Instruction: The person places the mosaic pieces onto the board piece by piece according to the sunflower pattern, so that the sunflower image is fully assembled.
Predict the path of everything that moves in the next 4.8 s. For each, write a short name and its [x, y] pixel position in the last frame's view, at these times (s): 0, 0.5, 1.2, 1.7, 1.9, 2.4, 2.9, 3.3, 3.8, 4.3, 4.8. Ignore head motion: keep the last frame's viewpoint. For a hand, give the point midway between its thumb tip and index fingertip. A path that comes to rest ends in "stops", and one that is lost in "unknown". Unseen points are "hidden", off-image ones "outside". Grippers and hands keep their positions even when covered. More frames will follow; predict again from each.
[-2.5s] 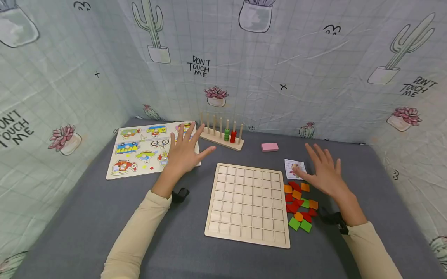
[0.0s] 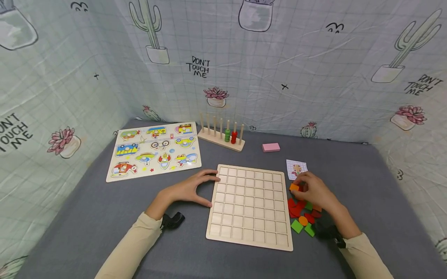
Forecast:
orange square tile: [294, 188] [289, 183] [270, 180] [258, 181] [256, 180] [252, 182] stops
right hand: [292, 190] [287, 186] [267, 182] [255, 183] [253, 183] [250, 184] [249, 185] [256, 184] [270, 182] [286, 184] [293, 187]

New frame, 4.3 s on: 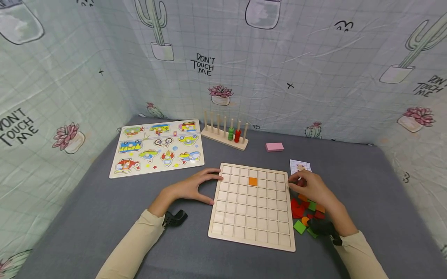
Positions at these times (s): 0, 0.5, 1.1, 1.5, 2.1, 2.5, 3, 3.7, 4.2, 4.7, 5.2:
red triangle tile: hidden [299, 184] [299, 185] [298, 185] [294, 185] [285, 185] [275, 185] [262, 184] stops
right hand: [289, 184] [297, 188] [297, 190] [296, 189] [291, 187] [282, 188] [271, 188] [261, 185] [260, 185] [267, 185] [282, 187]

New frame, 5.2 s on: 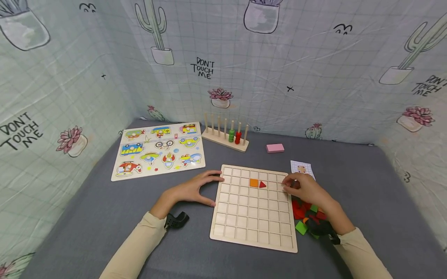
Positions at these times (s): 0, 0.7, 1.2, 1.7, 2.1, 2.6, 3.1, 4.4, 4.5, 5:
red triangle tile: hidden hidden [308, 205] [306, 202] [298, 198] [284, 192] [269, 187] [244, 181] stops
right hand: [283, 188] [297, 201] [305, 208] [304, 204] [297, 199] [283, 195] [269, 188] [243, 183] stops

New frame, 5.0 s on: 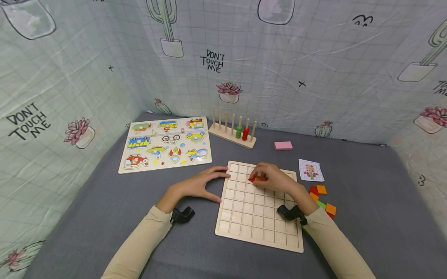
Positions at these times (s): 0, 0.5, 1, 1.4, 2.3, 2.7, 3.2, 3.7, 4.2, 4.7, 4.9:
orange round tile: [316, 223] [316, 223] [316, 223] [316, 223] [316, 223] [316, 223] [315, 220] [317, 215] [303, 206] [286, 200] [281, 200]
right hand: [250, 182] [256, 183] [273, 187] [290, 190] [312, 212] [315, 223] [313, 223] [314, 217] [300, 209] [282, 204] [277, 203]

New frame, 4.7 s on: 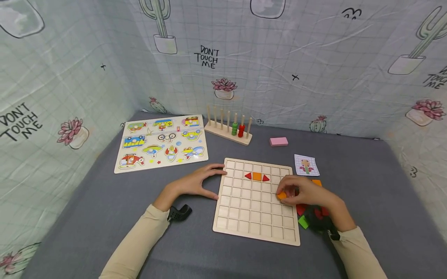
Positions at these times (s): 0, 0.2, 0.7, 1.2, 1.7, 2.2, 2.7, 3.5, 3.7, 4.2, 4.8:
orange round tile: [282, 195] [277, 196] [265, 189] [258, 186] stops
right hand: [278, 199] [273, 198] [262, 193] [257, 190] [257, 188] [269, 188] [286, 190] [307, 194] stops

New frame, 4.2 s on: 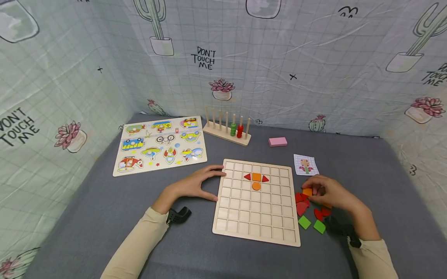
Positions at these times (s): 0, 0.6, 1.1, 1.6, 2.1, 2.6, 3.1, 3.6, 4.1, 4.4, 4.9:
orange square tile: [307, 191] [309, 191] [303, 190] [285, 192] [273, 191] [267, 188] stops
right hand: [305, 194] [307, 195] [300, 194] [281, 197] [269, 194] [267, 191] [267, 191] [277, 191] [296, 188] [305, 188] [315, 186]

